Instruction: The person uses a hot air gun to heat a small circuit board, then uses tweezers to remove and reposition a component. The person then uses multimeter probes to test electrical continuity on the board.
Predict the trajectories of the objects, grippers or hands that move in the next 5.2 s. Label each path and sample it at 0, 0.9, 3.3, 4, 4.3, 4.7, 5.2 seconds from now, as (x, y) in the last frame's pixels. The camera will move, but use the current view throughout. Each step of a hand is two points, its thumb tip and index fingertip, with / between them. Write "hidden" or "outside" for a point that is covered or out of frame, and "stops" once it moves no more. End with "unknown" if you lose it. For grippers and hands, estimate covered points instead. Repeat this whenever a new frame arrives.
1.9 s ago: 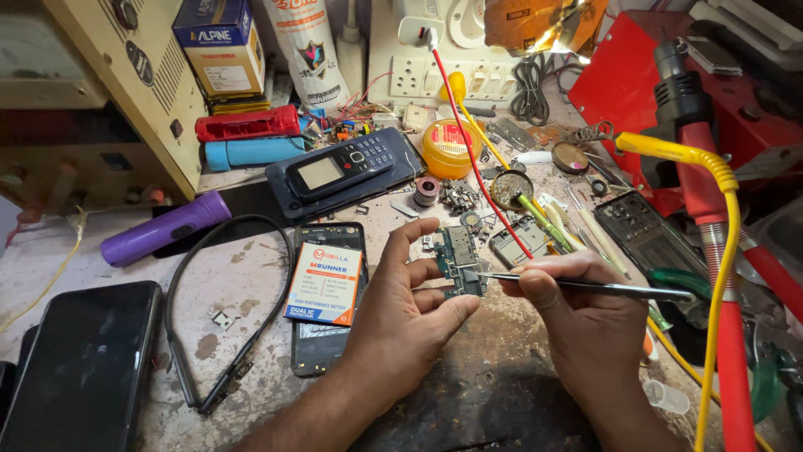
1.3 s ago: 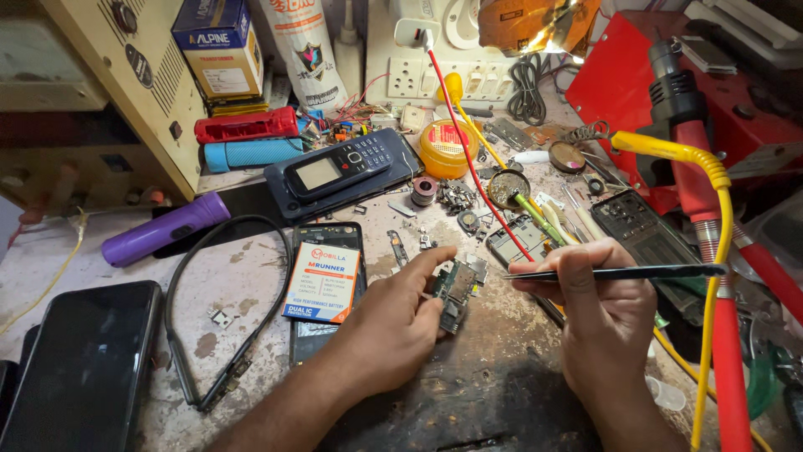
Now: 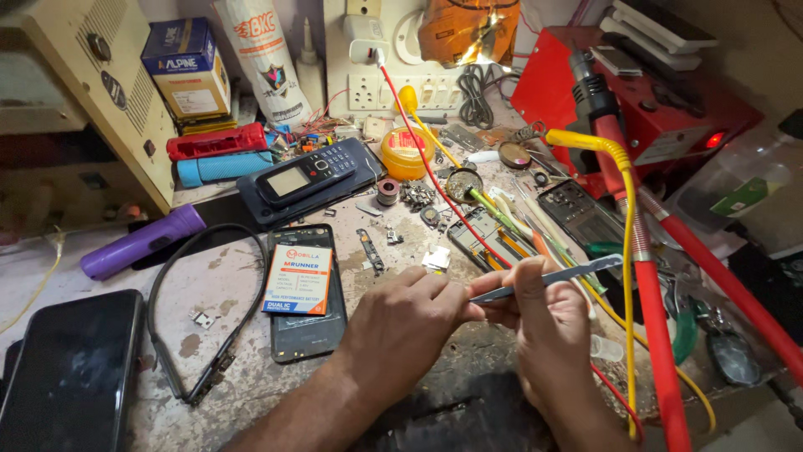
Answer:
metal tweezers: (547, 279) (456, 271) stops
orange test probe with indicator light: hidden hidden hidden (451, 228) (442, 246) (450, 251) (411, 246)
left hand: (483, 316)/(452, 307) (509, 293)/(516, 274) outside (324, 190)/(336, 205) (337, 230)/(344, 217) (340, 215)/(332, 233) (347, 232)/(335, 231)
right hand: (533, 266)/(500, 285) outside outside (442, 260)/(430, 234) (414, 249)/(414, 213) (408, 252)/(421, 225) (385, 297)/(389, 223)

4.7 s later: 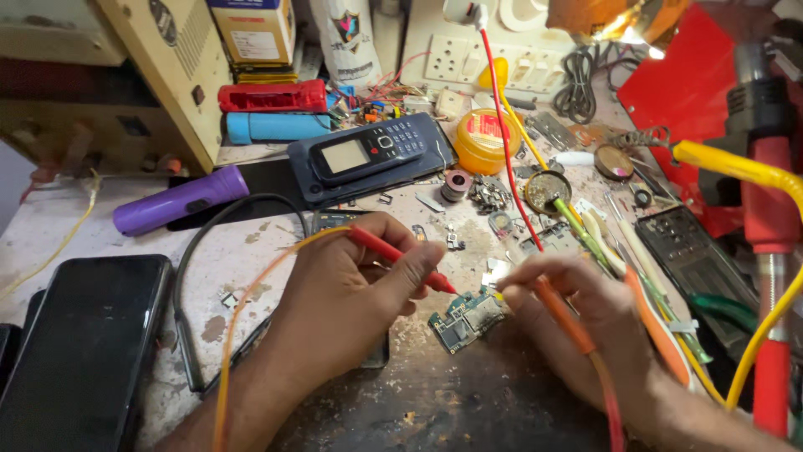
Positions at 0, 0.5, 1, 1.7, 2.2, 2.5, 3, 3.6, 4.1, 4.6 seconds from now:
small green circuit board: (468, 320) (468, 312) (458, 290) stops
orange test probe with indicator light: (560, 311) (509, 296) (568, 315) (555, 352) (563, 337) (556, 330) stops
left hand: (435, 254)/(418, 270) (440, 277)/(422, 269) (439, 282)/(429, 271) (443, 283)/(433, 277) (443, 282)/(433, 278) (442, 278)/(434, 276) (441, 282)/(431, 279) (442, 281)/(434, 279) (441, 283)/(433, 280) (440, 277)/(432, 273)
right hand: (502, 301)/(522, 266) (464, 351)/(485, 261) (546, 298)/(537, 253) (513, 338)/(505, 313) (515, 333)/(502, 314) (508, 327)/(496, 305) (508, 330)/(495, 302) (505, 328)/(493, 302) (503, 331)/(491, 301) (510, 325)/(499, 303)

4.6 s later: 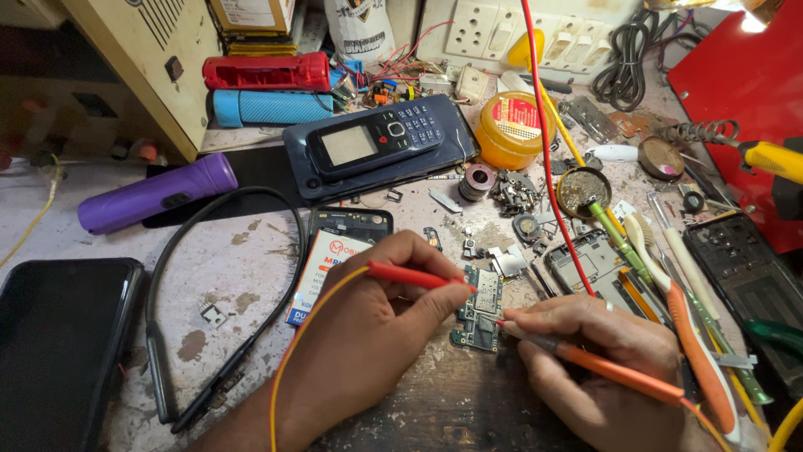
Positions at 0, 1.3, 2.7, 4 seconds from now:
small green circuit board: (479, 309) (476, 346) (494, 330) (496, 326)
red test probe with yellow-red lead: (419, 277) (401, 275) (414, 297) (415, 296)
orange test probe with indicator light: (590, 362) (558, 389) (586, 399) (596, 390)
left hand: (460, 295)/(450, 288) (442, 289)/(426, 288) (462, 320)/(448, 322) (460, 324)/(447, 323)
right hand: (535, 348)/(524, 322) (493, 386)/(504, 332) (537, 371)/(533, 349) (524, 374)/(530, 356)

